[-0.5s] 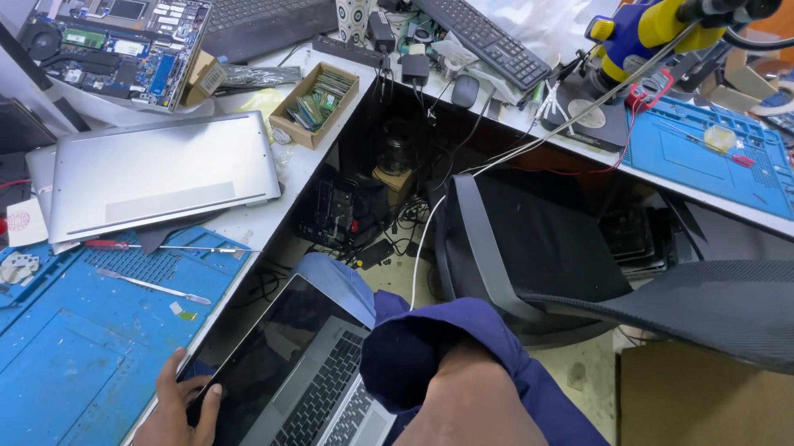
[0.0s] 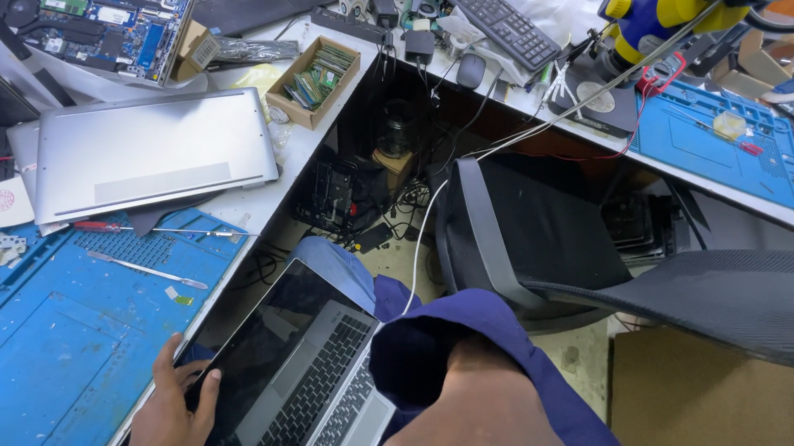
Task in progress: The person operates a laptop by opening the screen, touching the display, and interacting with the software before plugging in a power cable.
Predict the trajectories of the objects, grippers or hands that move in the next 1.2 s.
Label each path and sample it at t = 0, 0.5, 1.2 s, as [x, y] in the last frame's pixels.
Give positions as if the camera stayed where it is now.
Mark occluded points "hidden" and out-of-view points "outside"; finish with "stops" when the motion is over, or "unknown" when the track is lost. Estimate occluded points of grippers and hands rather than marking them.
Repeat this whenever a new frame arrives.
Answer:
open silver laptop with black keys: [316, 369] [310, 407] [308, 410]

